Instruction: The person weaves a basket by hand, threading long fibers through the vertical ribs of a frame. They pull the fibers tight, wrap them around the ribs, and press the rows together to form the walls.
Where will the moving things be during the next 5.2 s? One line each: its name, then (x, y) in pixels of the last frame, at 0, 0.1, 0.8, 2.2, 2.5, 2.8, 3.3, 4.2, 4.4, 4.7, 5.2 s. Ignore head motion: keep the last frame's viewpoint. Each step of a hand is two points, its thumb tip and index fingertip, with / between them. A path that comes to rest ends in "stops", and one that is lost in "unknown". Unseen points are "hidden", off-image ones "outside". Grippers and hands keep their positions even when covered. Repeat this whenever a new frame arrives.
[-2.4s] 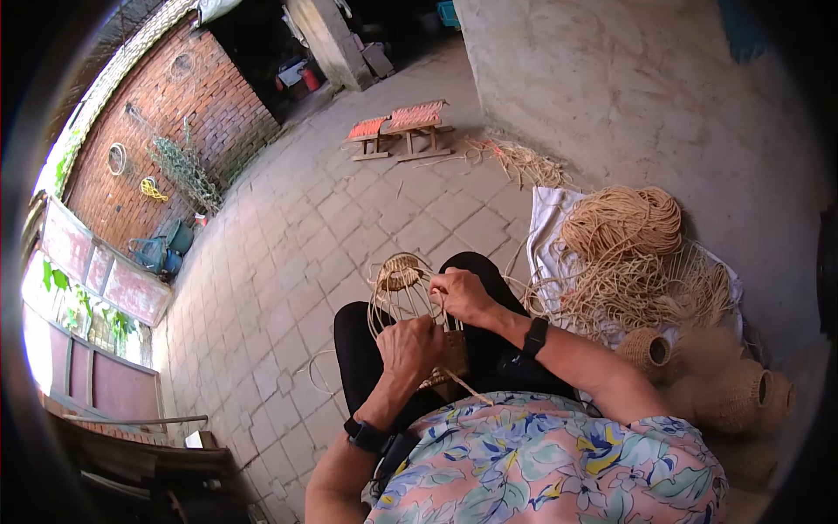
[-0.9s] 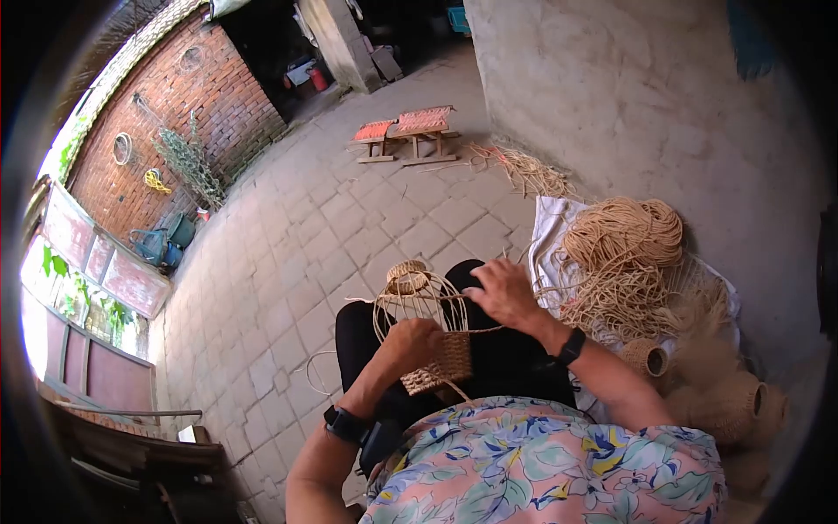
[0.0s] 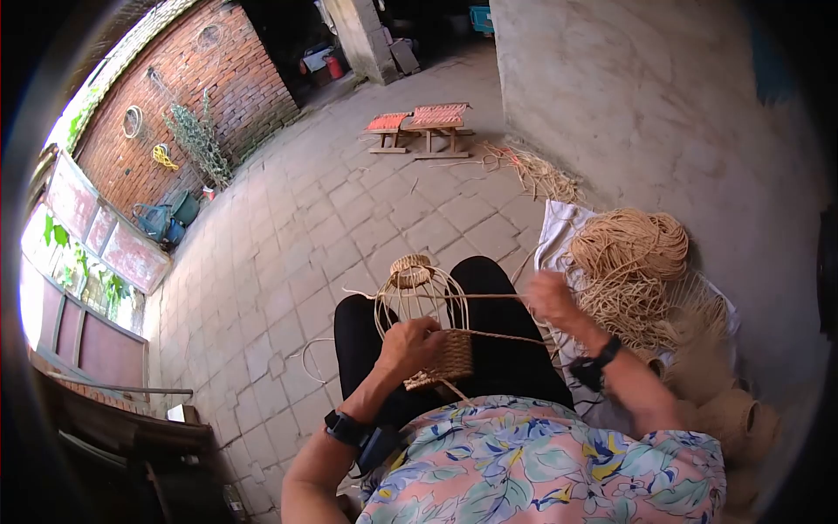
long tan weaving cord: (498, 297) (506, 288) (487, 339) (466, 257) (470, 258) (478, 284) (477, 249) (492, 290) (478, 301) (506, 296) (483, 320)
left hand: (442, 335)/(435, 334) (440, 337)/(432, 335) (422, 343)/(421, 342) (426, 324)/(425, 322) (428, 328)/(428, 322) (439, 326)/(439, 328) (423, 332)/(425, 334) (415, 337)/(418, 341) (416, 333)/(419, 339) (414, 329)/(416, 340) (409, 327)/(408, 344)
right hand: (530, 299)/(539, 300) (577, 293)/(584, 297) (473, 305)/(488, 303) (427, 292)/(425, 292) (467, 301)/(467, 297) (488, 280)/(490, 280) (445, 285)/(446, 275) (502, 284)/(503, 289) (474, 284)/(483, 272) (533, 291)/(542, 299) (487, 297)/(493, 293)

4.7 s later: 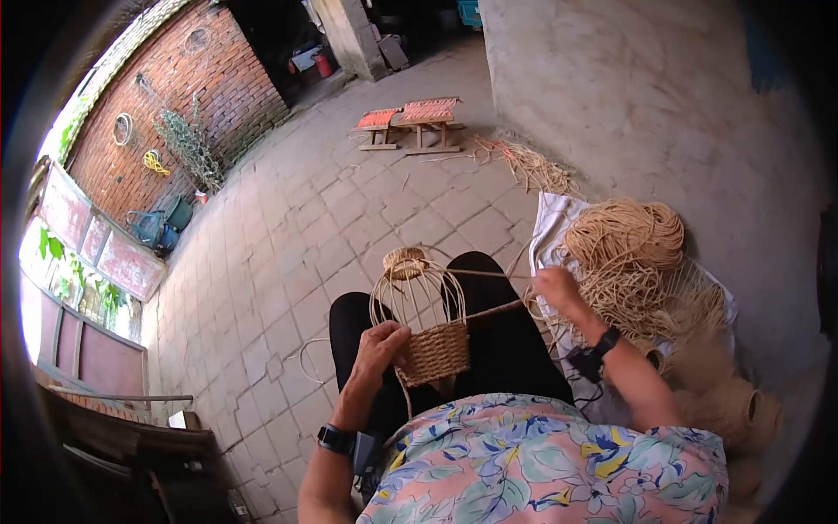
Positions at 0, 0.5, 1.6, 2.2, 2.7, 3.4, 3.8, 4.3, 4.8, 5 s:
long tan weaving cord: (500, 291) (478, 316) (509, 322) (493, 239) (468, 247) (452, 265) (453, 260) (497, 286) (489, 280) (460, 242)
left hand: (408, 327)/(411, 339) (403, 326)/(403, 343) (390, 326)/(386, 328) (439, 312)/(436, 311) (415, 320)/(417, 311) (431, 319)/(432, 322) (409, 329)/(415, 333) (399, 323)/(404, 328) (441, 320)/(449, 308) (431, 317)/(435, 304)
right hand: (528, 285)/(537, 292) (481, 293)/(486, 288) (614, 292)/(617, 300) (447, 271)/(445, 275) (449, 290)/(443, 278) (449, 280)/(450, 275) (459, 290)/(456, 277) (516, 281)/(512, 289) (500, 269)/(496, 270) (460, 265)/(457, 264)

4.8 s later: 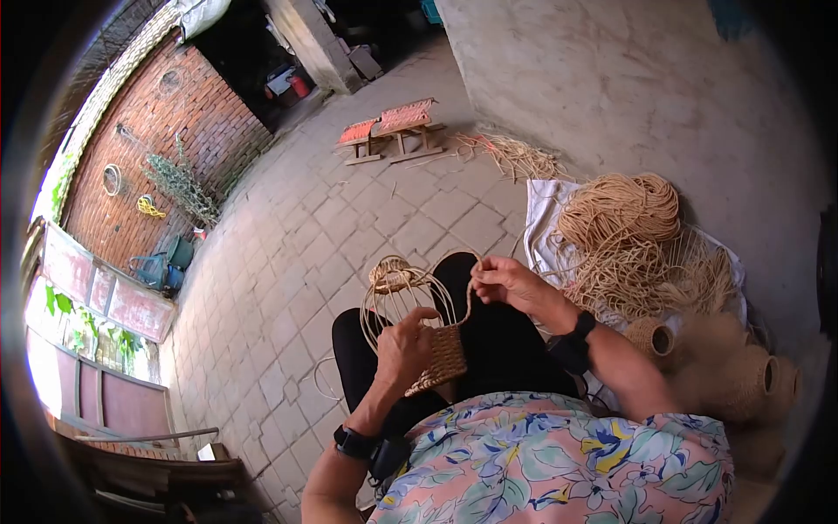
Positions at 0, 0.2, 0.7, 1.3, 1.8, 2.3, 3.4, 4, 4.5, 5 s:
long tan weaving cord: (470, 284) (436, 251) (424, 291) (463, 293) (424, 284) (448, 309) (484, 298) (504, 285) (477, 311) (505, 317)
left hand: (426, 331)/(433, 318) (416, 329)/(419, 316) (393, 335)/(394, 328) (417, 325)/(420, 312) (410, 324)/(410, 314) (405, 329)/(407, 324) (417, 329)/(411, 330) (416, 329)/(410, 330) (416, 329)/(409, 332) (421, 322)/(418, 316)
right hand: (479, 271)/(476, 274) (438, 274)/(436, 273) (432, 290)/(431, 286) (472, 282)/(476, 286) (432, 290)/(433, 285) (454, 302)/(462, 303) (511, 289)/(517, 289) (550, 276)/(556, 279) (494, 297)/(502, 297) (576, 281)/(578, 293)

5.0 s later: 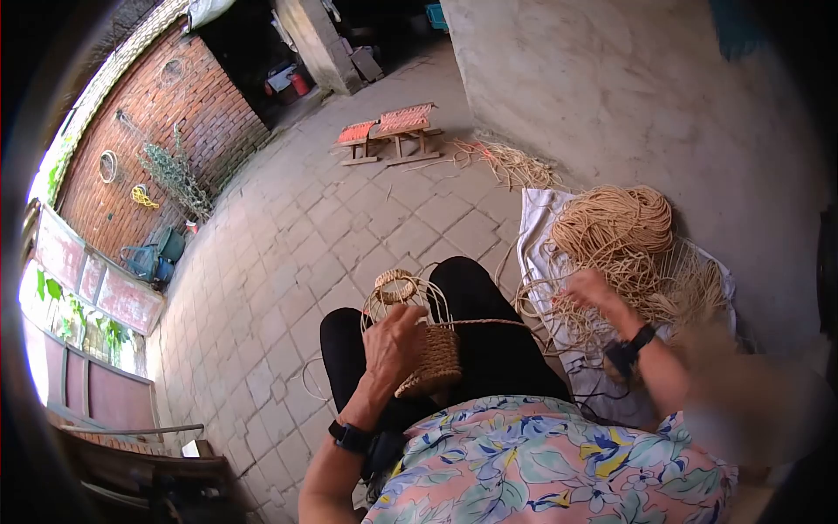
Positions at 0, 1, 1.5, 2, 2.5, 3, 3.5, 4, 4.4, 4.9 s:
partly woven basket with ribbed frame: (412, 334) (415, 332) (400, 305) (410, 329) stops
long tan weaving cord: (500, 321) (481, 309) (427, 315) (482, 316) (437, 332) (436, 292) (438, 303) (405, 303) (436, 347) (471, 339)
left hand: (420, 322)/(416, 316) (421, 316)/(427, 311) (381, 309)/(381, 302) (390, 337)/(390, 332) (404, 343)/(397, 342) (407, 342)/(400, 344) (406, 338)/(401, 341) (406, 341)/(398, 347) (407, 356)/(398, 350) (414, 338)/(417, 325)
right hand: (570, 287)/(572, 299) (486, 279)/(494, 287) (434, 314)/(434, 307) (504, 247)/(501, 240) (444, 344)/(442, 335) (437, 295)/(428, 299) (437, 313)/(431, 322) (399, 299)/(396, 303) (415, 313)/(412, 302) (461, 302)/(461, 307)

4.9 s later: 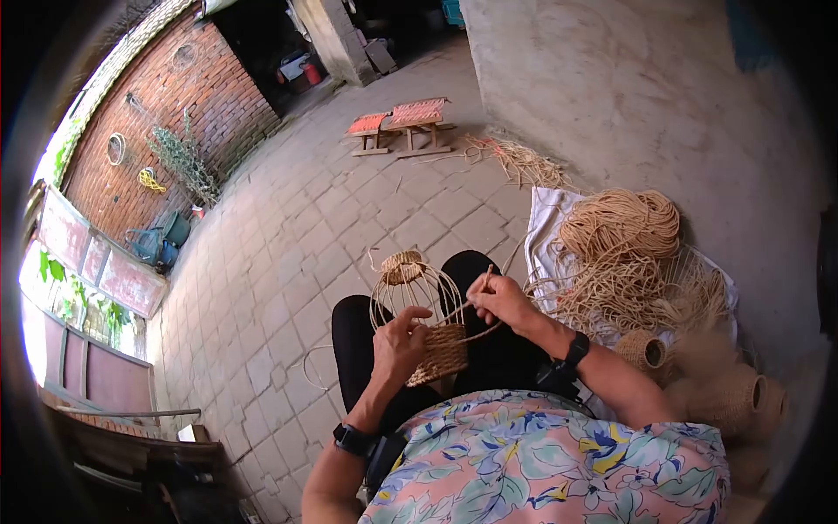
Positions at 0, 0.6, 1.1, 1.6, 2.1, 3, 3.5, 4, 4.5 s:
partly woven basket with ribbed frame: (419, 320) (418, 321) (420, 319) (420, 320) (425, 323) (424, 323) (434, 310) (445, 285) (442, 296)
long tan weaving cord: (478, 333) (460, 340) (477, 337) (473, 342) (469, 339) (483, 334) (530, 338) (542, 326) (531, 327)
left hand: (422, 329)/(425, 317) (418, 329)/(408, 332) (428, 322)/(432, 313) (430, 321)/(435, 312) (421, 329)/(419, 322) (432, 312)/(431, 315) (435, 310)/(440, 309) (443, 302)/(446, 303) (445, 306)/(449, 308)
right hand: (470, 295)/(470, 300) (428, 294)/(427, 278) (467, 304)/(469, 309) (446, 295)/(447, 282) (458, 314)/(463, 314) (550, 356)/(557, 358) (561, 362)/(562, 364) (572, 319)/(570, 322) (562, 343)/(560, 348)

